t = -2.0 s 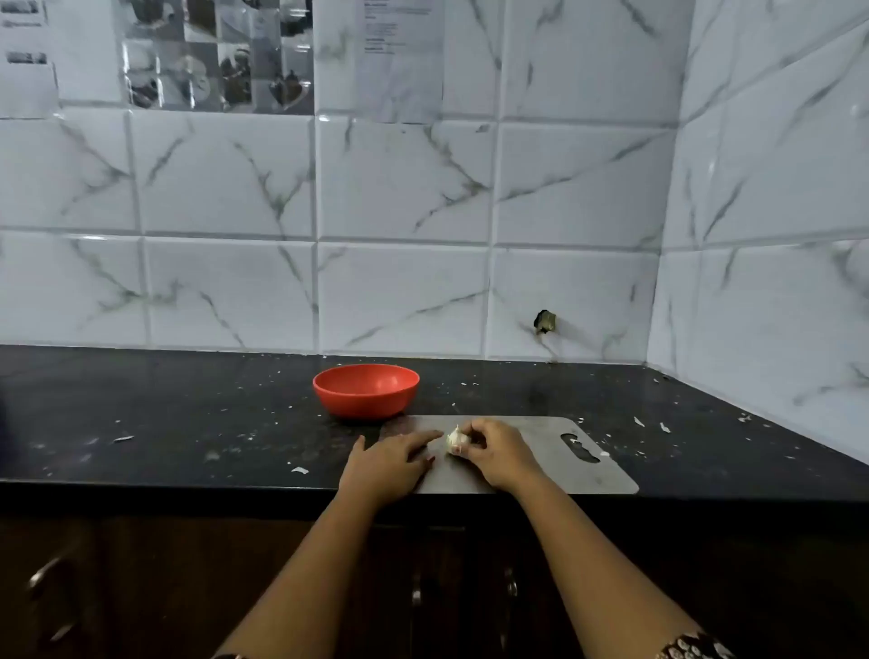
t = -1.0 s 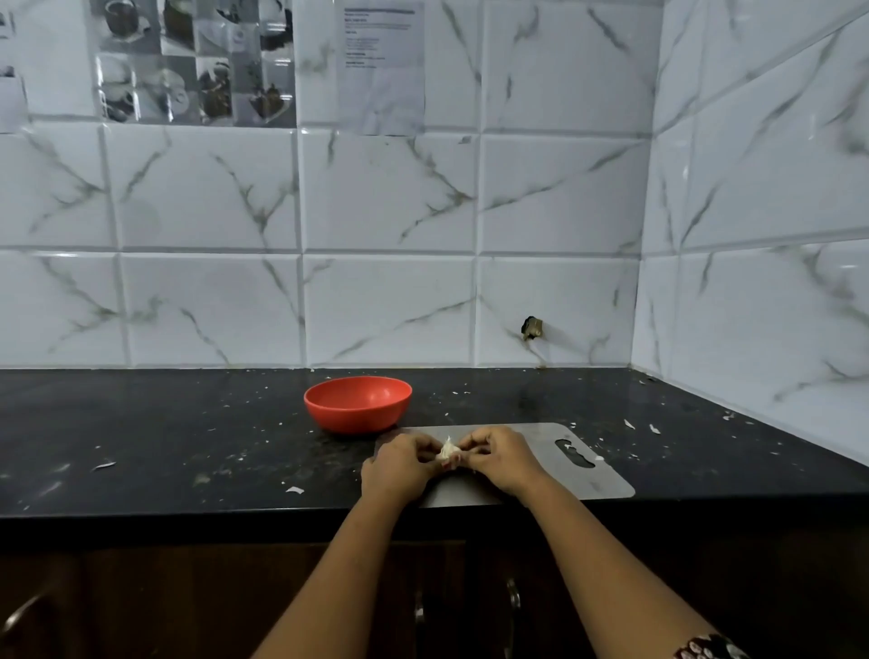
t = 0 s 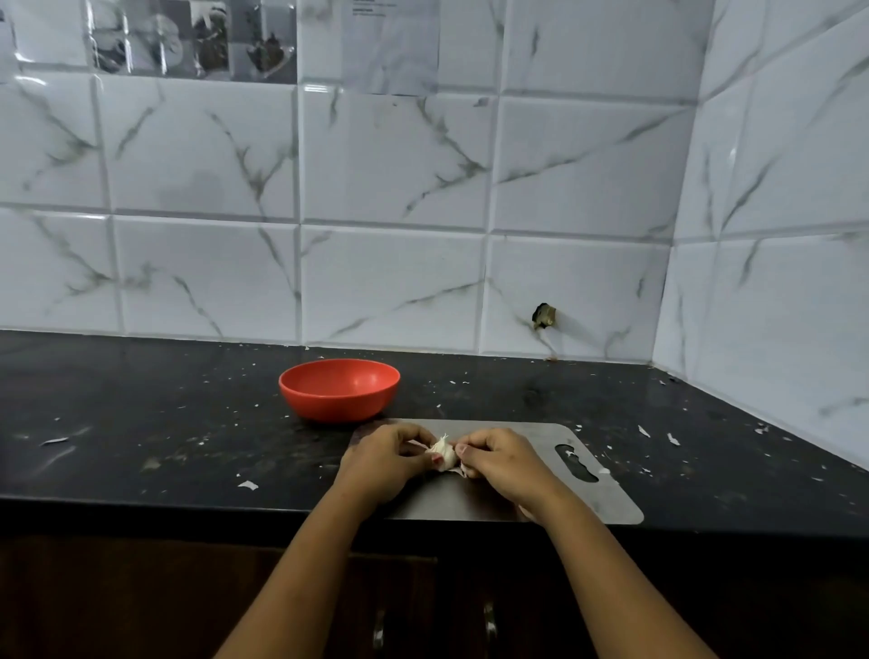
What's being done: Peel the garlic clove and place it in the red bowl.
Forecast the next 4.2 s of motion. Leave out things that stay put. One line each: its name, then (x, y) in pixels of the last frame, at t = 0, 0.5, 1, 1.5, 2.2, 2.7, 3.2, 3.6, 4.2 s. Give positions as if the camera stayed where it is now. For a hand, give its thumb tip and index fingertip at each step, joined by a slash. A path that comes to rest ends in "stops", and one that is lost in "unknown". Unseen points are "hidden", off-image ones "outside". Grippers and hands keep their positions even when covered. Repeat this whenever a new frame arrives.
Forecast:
left hand: (445, 460)/(442, 451) (444, 462)/(436, 457) (444, 460)/(439, 454) (443, 457)/(442, 445) (436, 447)/(432, 443) (438, 458)/(444, 438) (442, 465)/(441, 442) (433, 448)/(430, 447) (430, 452)/(423, 456)
right hand: (462, 447)/(448, 461) (453, 449)/(440, 448) (467, 445)/(453, 452) (447, 448)/(443, 446) (464, 440)/(462, 441) (443, 453)/(433, 446) (459, 449)/(442, 448) (434, 455)/(427, 449) (453, 452)/(432, 453)

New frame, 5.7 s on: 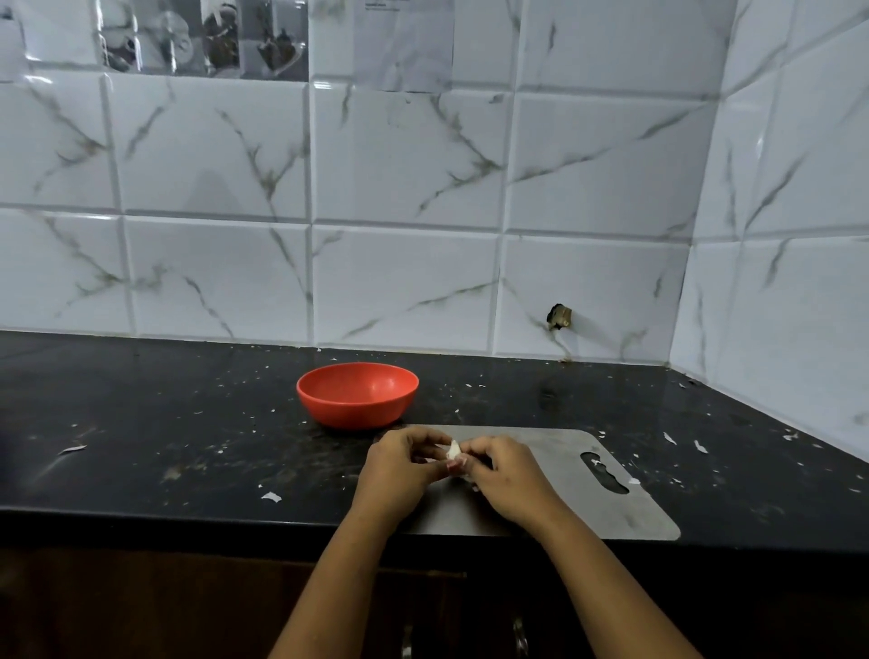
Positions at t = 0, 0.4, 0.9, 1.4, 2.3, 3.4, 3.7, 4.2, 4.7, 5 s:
left hand: (463, 467)/(457, 441) (458, 469)/(456, 453) (457, 474)/(458, 463) (454, 472)/(456, 460) (450, 459)/(456, 435) (447, 463)/(446, 435) (454, 466)/(450, 441) (465, 456)/(454, 434) (462, 465)/(458, 447) (464, 464)/(458, 444)
right hand: (458, 454)/(443, 455) (457, 459)/(442, 465) (459, 460)/(448, 470) (460, 453)/(461, 479) (458, 450)/(443, 461) (454, 464)/(462, 450) (459, 468)/(458, 449) (462, 466)/(475, 440) (461, 466)/(461, 441) (463, 464)/(460, 445)

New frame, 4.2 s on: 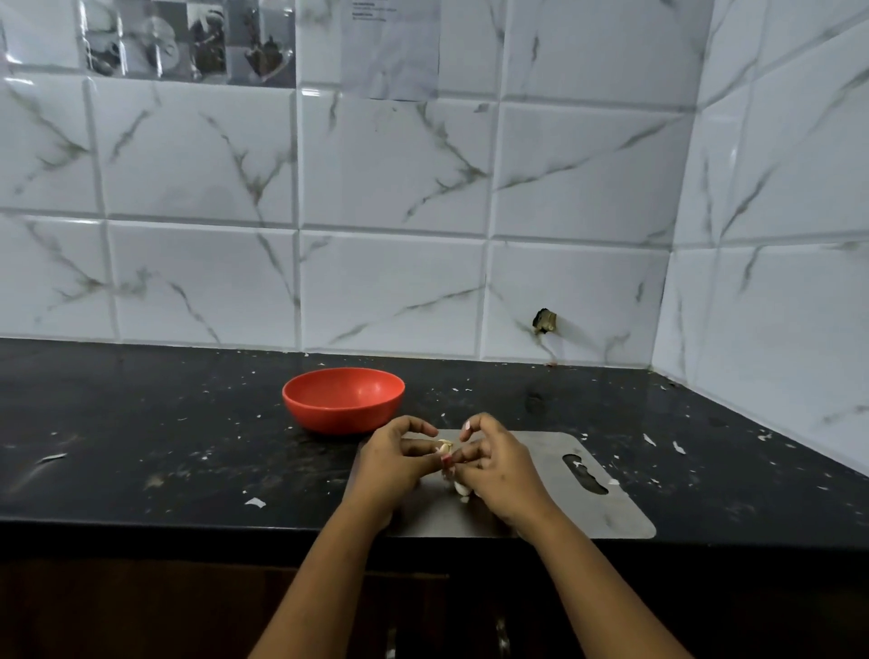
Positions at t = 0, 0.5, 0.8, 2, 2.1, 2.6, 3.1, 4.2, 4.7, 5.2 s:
left hand: (448, 460)/(438, 437) (446, 468)/(441, 450) (447, 467)/(441, 447) (433, 461)/(449, 454) (434, 460)/(450, 456) (450, 449)/(457, 436) (446, 461)/(452, 454) (442, 446)/(449, 451) (437, 447)/(438, 469) (436, 446)/(448, 443)
right hand: (446, 469)/(458, 443) (444, 470)/(444, 445) (446, 467)/(443, 448) (460, 451)/(439, 465) (461, 451)/(441, 464) (450, 444)/(444, 451) (445, 452)/(447, 466) (456, 453)/(451, 456) (446, 456)/(443, 467) (455, 448)/(449, 452)

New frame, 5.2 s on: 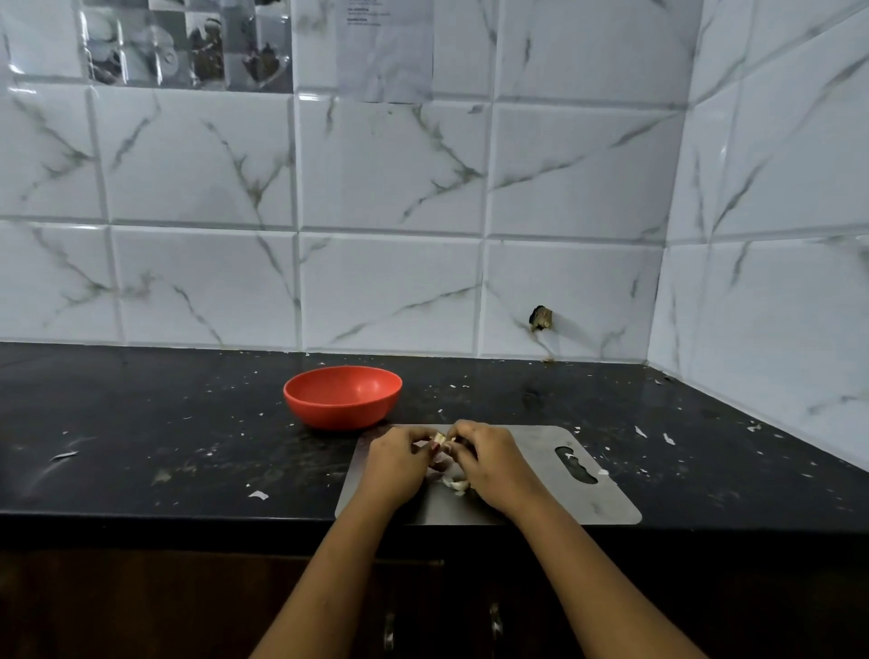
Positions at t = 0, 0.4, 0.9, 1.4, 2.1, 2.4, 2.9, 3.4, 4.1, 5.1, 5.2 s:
white garlic: (441, 444) (452, 437) (463, 433) (448, 437) (457, 442) (461, 436) (459, 434) (458, 432) (458, 433) (463, 438) (463, 438)
dry garlic stem: hidden (491, 420) (614, 439) (614, 455) stops
left hand: (432, 439)/(445, 436) (449, 433)/(455, 434) (466, 430)/(469, 435) (445, 445)/(453, 433) (443, 451)/(457, 442) (456, 445)/(463, 434) (450, 441)/(458, 435) (442, 447)/(453, 433) (459, 441)/(462, 431) (455, 434)/(465, 428) (455, 434)/(466, 428)
right hand: (451, 441)/(445, 445) (492, 412)/(478, 410) (617, 433)/(618, 439) (453, 436)/(444, 420) (465, 443)/(459, 439) (466, 434)/(462, 431) (463, 428)/(450, 428) (466, 431)/(452, 426) (466, 438)/(454, 428) (463, 443)/(454, 432) (462, 445)/(456, 434)

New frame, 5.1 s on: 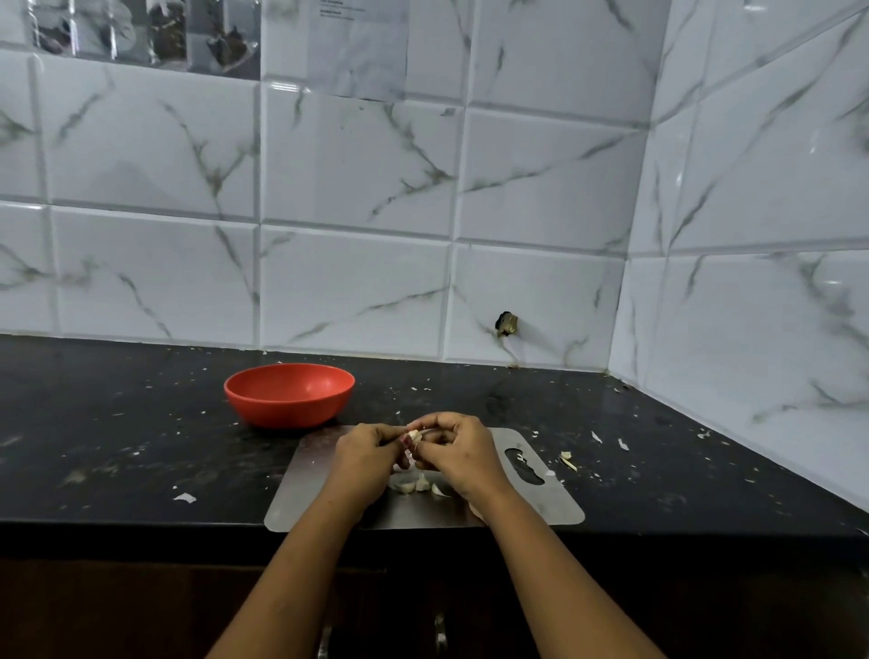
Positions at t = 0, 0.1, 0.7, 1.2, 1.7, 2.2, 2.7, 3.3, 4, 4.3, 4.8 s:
left hand: (407, 435)/(418, 429) (407, 435)/(419, 429) (406, 428)/(421, 432) (411, 428)/(425, 419) (412, 436)/(421, 429) (403, 433)/(414, 428) (410, 433)/(417, 440) (409, 437)/(410, 452) (406, 444)/(408, 439) (411, 447)/(400, 445) (393, 430)/(395, 438)
right hand: (414, 444)/(405, 433) (413, 447)/(407, 435) (407, 440)/(412, 428) (404, 436)/(414, 431) (409, 438)/(415, 441) (403, 427)/(403, 425) (410, 439)/(405, 442) (417, 442)/(408, 444) (408, 435)/(401, 426) (410, 437)/(410, 430) (425, 428)/(409, 426)

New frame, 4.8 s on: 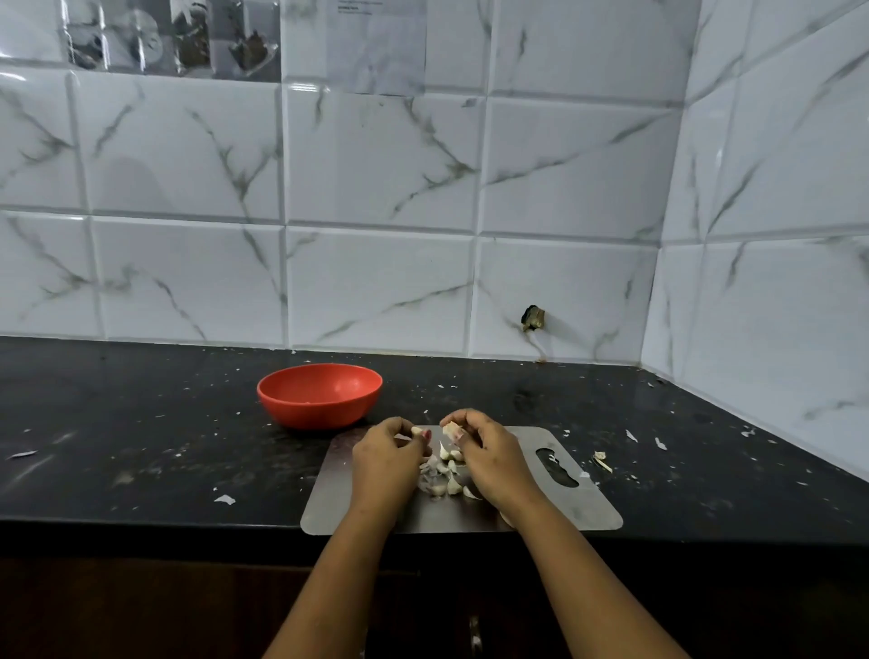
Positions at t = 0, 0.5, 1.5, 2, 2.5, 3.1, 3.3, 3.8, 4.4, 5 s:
white garlic: (443, 448) (441, 472) (484, 448) hidden hidden (501, 443) stops
red plastic bowl: (320, 395) (320, 395) (320, 395) (320, 395) (320, 395) (315, 397) (303, 407) (292, 420) stops
left hand: (423, 432)/(425, 440) (387, 437)/(401, 409) (403, 432)/(408, 420) (415, 443)/(424, 422) (379, 426)/(376, 400) (338, 416)/(332, 414) (327, 428)/(319, 426) (320, 444)/(309, 437) (416, 451)/(413, 419) (450, 441)/(449, 420)
right hand: (455, 430)/(439, 429) (488, 420)/(469, 413) (481, 422)/(471, 414) (458, 437)/(457, 428) (446, 445)/(444, 436) (431, 448)/(437, 433) (437, 447)/(447, 449) (395, 502)/(405, 459) (497, 435)/(481, 415) (524, 449)/(510, 442)

